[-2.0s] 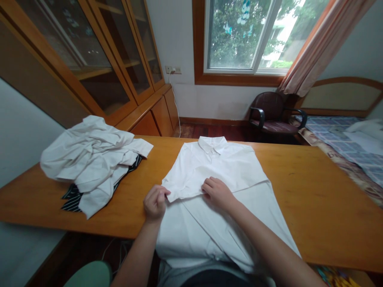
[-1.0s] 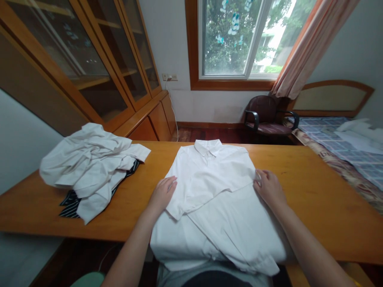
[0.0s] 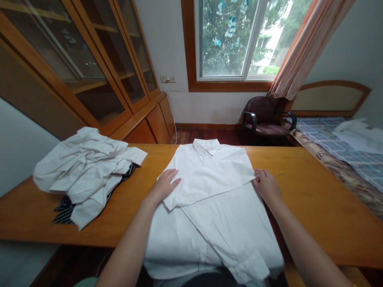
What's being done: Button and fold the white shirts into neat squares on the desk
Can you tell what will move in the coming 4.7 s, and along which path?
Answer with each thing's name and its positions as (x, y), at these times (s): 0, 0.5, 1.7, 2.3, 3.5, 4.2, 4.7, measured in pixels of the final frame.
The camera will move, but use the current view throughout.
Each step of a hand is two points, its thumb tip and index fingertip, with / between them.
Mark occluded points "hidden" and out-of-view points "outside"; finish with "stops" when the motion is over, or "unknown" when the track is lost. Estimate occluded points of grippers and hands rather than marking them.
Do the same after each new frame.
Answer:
left hand: (179, 179)/(179, 172) (177, 188)/(176, 180) (164, 187)/(164, 183) (164, 186)/(163, 182) (178, 188)/(177, 180) (180, 192)/(179, 180) (193, 190)/(193, 177)
right hand: (255, 177)/(254, 171) (260, 177)/(261, 181) (249, 184)/(247, 178) (254, 184)/(250, 180) (258, 181)/(257, 180) (259, 179)/(257, 177) (232, 168)/(236, 160)

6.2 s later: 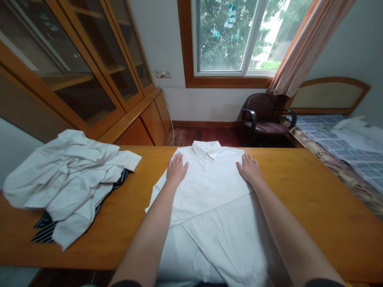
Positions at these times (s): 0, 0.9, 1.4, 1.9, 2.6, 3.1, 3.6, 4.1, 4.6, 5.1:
left hand: (187, 162)/(183, 155) (181, 156)/(184, 155) (177, 157)/(179, 156) (174, 154)/(175, 153) (171, 161)/(169, 161) (168, 160)/(167, 160) (181, 162)/(183, 159) (182, 161)/(178, 153) (177, 161)/(174, 154) (177, 173)/(178, 171)
right hand: (238, 162)/(243, 155) (239, 163)/(242, 156) (239, 164)/(240, 157) (237, 165)/(238, 158) (237, 165)/(237, 158) (237, 165)/(237, 158) (237, 165)/(237, 158) (238, 166)/(238, 158) (255, 171)/(251, 167) (251, 189)/(248, 181)

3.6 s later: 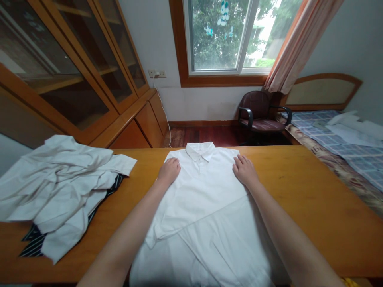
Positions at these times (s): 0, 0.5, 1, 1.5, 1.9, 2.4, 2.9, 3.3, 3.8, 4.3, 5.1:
left hand: (178, 165)/(179, 161) (178, 163)/(174, 155) (173, 163)/(170, 156) (174, 176)/(174, 174) (172, 196)/(166, 195) (166, 200)/(164, 198) (158, 215)/(162, 197) (154, 223)/(159, 206) (181, 196)/(182, 185) (179, 188)/(175, 176) (169, 165)/(170, 159)
right hand: (235, 165)/(234, 158) (235, 165)/(235, 158) (253, 170)/(248, 166) (249, 188)/(246, 180) (249, 184)/(247, 182) (250, 183)/(249, 178) (246, 186)/(240, 179) (249, 188)/(241, 182) (222, 181)/(221, 170) (228, 172)/(232, 163) (216, 166)/(220, 158)

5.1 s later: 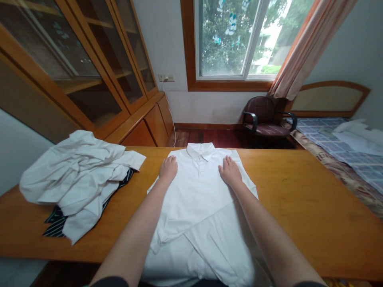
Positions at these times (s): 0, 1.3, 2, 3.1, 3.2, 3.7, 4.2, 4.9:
left hand: (176, 163)/(176, 158) (170, 158)/(169, 158) (167, 160)/(165, 162) (179, 167)/(174, 160) (178, 166)/(172, 159) (194, 170)/(192, 163) (191, 166)/(186, 158) (200, 167)/(198, 156)
right hand: (220, 166)/(225, 159) (220, 174)/(221, 165) unknown

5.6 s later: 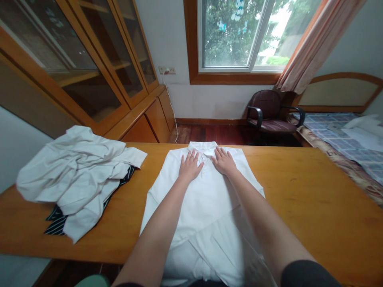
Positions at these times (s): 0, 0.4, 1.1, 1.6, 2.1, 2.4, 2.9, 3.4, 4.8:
left hand: (203, 163)/(199, 153) (197, 161)/(197, 153) (201, 164)/(205, 159) (201, 164)/(204, 158) (206, 168)/(210, 162) (205, 169)/(210, 162) unknown
right hand: (212, 157)/(215, 150) (226, 159)/(227, 152) (211, 180)/(208, 170) (212, 183)/(208, 172) (214, 186)/(211, 174) (222, 195)/(218, 182) (258, 183)/(256, 174) (261, 188)/(258, 184) (236, 192)/(239, 178)

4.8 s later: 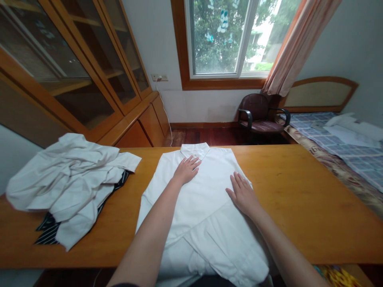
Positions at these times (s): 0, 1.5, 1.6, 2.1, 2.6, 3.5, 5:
white collared shirt: (200, 208) (200, 206) (200, 205) (199, 206) (199, 207) (206, 205) (213, 202)
left hand: (198, 169)/(202, 162) (192, 162)/(190, 154) (192, 162)/(191, 154) (192, 162)/(191, 153) (192, 162)/(190, 153) (187, 176)/(190, 168) (186, 187)/(178, 177)
right hand: (228, 190)/(230, 176) (198, 157)/(201, 151) (198, 158)/(201, 151) (201, 157)/(206, 150) (214, 179)/(214, 168) (223, 182)/(222, 170) (221, 177)/(217, 169)

